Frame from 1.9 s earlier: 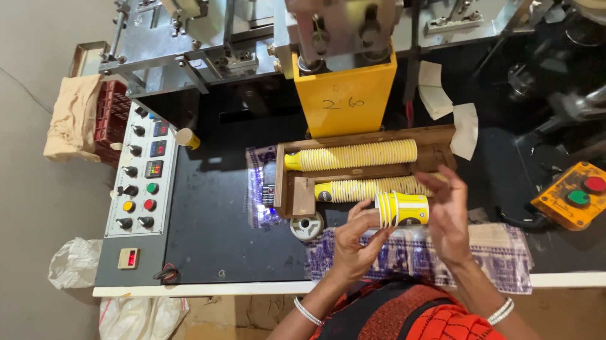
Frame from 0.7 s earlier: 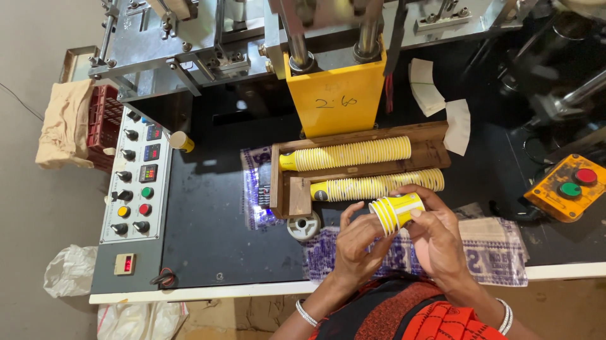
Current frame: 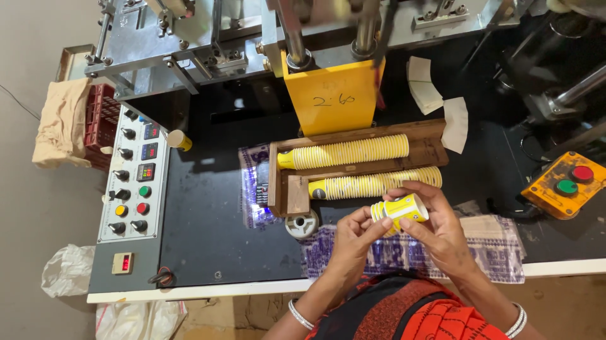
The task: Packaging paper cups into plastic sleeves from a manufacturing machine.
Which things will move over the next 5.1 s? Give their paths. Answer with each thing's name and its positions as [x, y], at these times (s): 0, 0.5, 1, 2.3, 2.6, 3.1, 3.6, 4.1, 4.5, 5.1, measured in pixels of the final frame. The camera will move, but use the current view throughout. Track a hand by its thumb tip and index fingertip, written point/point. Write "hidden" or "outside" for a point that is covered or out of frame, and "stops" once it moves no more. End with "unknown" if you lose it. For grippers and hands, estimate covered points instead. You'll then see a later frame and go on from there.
short stack of yellow paper cups: [399, 212] [397, 214] [395, 215] [395, 218] [393, 215] [374, 237] [388, 263] stops
single yellow paper cup: hidden hidden hidden [453, 186] [449, 206] stops
single yellow paper cup: hidden hidden hidden hidden hidden [433, 200] [408, 210] [405, 215] [407, 217] [407, 220]
left hand: [386, 218]/[388, 214] [392, 223]/[389, 218] [392, 224]/[389, 220] [374, 214]/[383, 215] [370, 213]/[382, 214] [371, 217]/[375, 215] [400, 218]/[404, 218] [400, 214]/[403, 212] [404, 222]/[408, 213] [396, 216]/[402, 212]
right hand: [405, 220]/[406, 185] [418, 213]/[400, 191] [416, 213]/[401, 194] [439, 192]/[454, 173] [427, 204]/[445, 183] [432, 217]/[424, 181] [412, 217]/[408, 195] [401, 235]/[411, 197] [397, 238]/[416, 205] [391, 238]/[415, 209]

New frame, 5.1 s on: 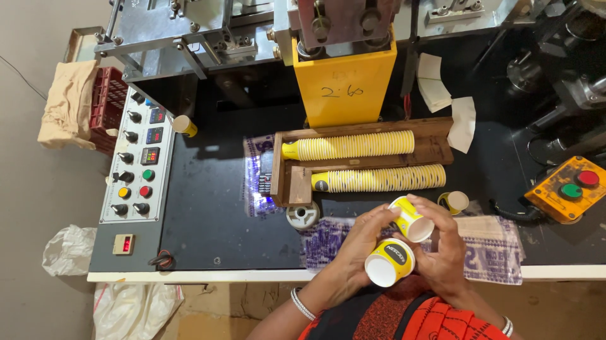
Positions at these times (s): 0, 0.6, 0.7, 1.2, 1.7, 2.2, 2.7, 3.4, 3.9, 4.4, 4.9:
short stack of yellow paper cups: [389, 263] [380, 247] [385, 236] [398, 208] [407, 201] [394, 211] [394, 211] [470, 176] [459, 174] hidden hidden
single yellow paper cup: [411, 219] [465, 192] [456, 196] [458, 201] hidden hidden hidden hidden hidden hidden hidden
left hand: [401, 215]/[407, 210] [380, 213]/[382, 210] [375, 211]/[376, 210] [379, 210]/[373, 198] [391, 211]/[386, 199] [386, 206]/[388, 197] [378, 210]/[397, 198] [417, 207]/[404, 172] [397, 196]/[426, 177] [385, 182]/[404, 158] [383, 159]/[413, 137]
right hand: [394, 236]/[420, 208] [450, 194]/[468, 178] [447, 199]/[465, 180] [447, 209]/[467, 193] [409, 217]/[418, 189] [408, 221]/[400, 197] [414, 208]/[408, 196] [471, 178]/[491, 165] [458, 171]/[479, 160] [432, 141]/[450, 127] [431, 145]/[439, 136]

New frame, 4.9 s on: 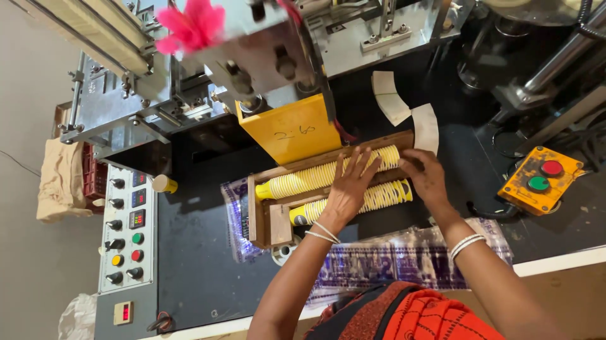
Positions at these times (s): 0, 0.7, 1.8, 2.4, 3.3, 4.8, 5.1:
long stack of yellow paper cups: [328, 175] [328, 175] [328, 175] [328, 175] [328, 175] [402, 245] [417, 248]
clear plastic sleeve with purple print: hidden hidden [413, 262] [400, 269] [369, 243] [352, 211] [358, 178]
left hand: [356, 181]/[377, 156] [363, 237]/[361, 214] [417, 254]/[418, 245] [394, 252]/[394, 246] [362, 221]/[359, 217] [344, 178]/[344, 171] [347, 136]/[344, 130]
right hand: [399, 159]/[405, 149] [411, 198]/[419, 187] [437, 259]/[449, 249] [405, 256]/[411, 256] [371, 218]/[371, 210] [402, 186]/[383, 165] [435, 197]/[386, 179]

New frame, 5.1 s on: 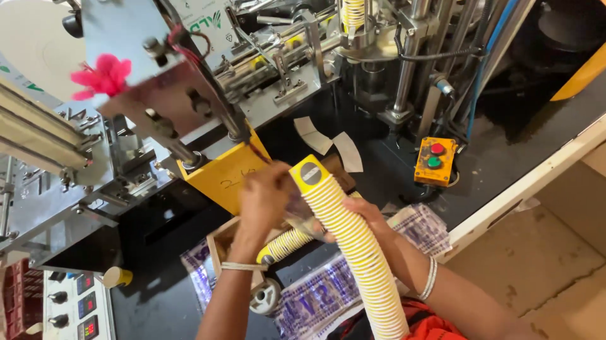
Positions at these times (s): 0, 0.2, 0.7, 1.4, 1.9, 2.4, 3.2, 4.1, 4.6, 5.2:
long stack of yellow paper cups: [356, 243] [357, 243] [363, 241] [359, 233] [354, 245] [377, 251] [407, 245] [342, 255] [342, 262] [353, 258]
clear plastic sleeve with purple print: [298, 208] [291, 193] [316, 175] [359, 233] [354, 239] [386, 235] [411, 234] [349, 244] [347, 253] [358, 250]
left hand: [279, 177]/[276, 173] [293, 162]/[296, 156] [350, 196]/[348, 193] [357, 248]/[353, 247] [334, 185]/[331, 181] [364, 268]/[370, 252] [373, 242]/[378, 233] [379, 195]/[384, 194] [366, 225]/[368, 221] [359, 231]/[344, 225]
right hand: [350, 197]/[316, 199] [343, 202]/[318, 196] [353, 184]/[345, 184] [408, 276]/[394, 263] [414, 227]/[407, 221] [412, 189]/[405, 184] [437, 197]/[422, 182] [388, 179]/[379, 172] [395, 203]/[388, 191] [380, 238]/[371, 224]

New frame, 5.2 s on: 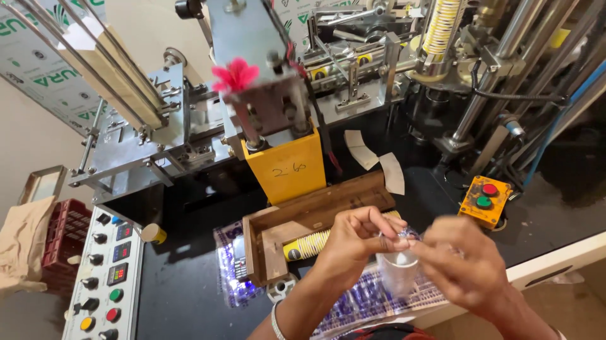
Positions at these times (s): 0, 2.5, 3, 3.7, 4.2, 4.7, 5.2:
long stack of yellow paper cups: [441, 30] [462, 4] [406, 42] [306, 222] stops
right hand: [421, 260]/[417, 243] outside [392, 119]/[404, 87] [333, 245]/[333, 233] [368, 223]/[370, 205] [380, 210]/[387, 208] [407, 241]/[424, 222]

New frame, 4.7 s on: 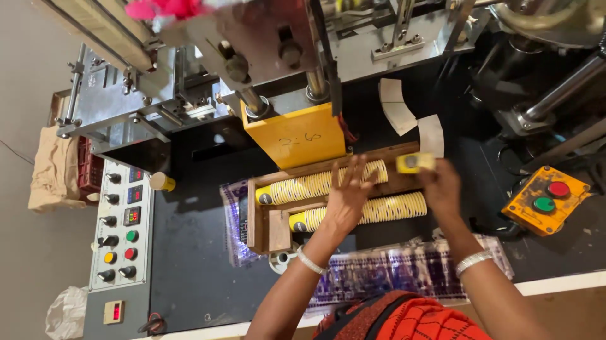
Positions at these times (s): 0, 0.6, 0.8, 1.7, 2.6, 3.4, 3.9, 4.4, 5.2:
long stack of yellow paper cups: [322, 183] [322, 183] [322, 183] [322, 183] [322, 183] [322, 183] [322, 183] [322, 183] [352, 246]
clear plastic sleeve with purple print: hidden hidden [395, 272] [406, 285] [384, 285] [368, 273] [360, 270] [360, 265] [324, 239]
left hand: [356, 194]/[379, 173] [384, 288]/[394, 256] [364, 289]/[367, 254] [422, 285]/[413, 258] [383, 268]/[380, 261] [359, 245]/[358, 242] [347, 243]/[345, 245] [346, 249]/[343, 249] [288, 194]/[285, 191]
right hand: [412, 173]/[421, 170] [440, 218]/[467, 198] [466, 272]/[478, 254] [429, 295]/[432, 292] [389, 275]/[400, 278] [376, 242]/[377, 231] [358, 234]/[360, 228] [361, 228]/[359, 220] [372, 239]/[356, 222]

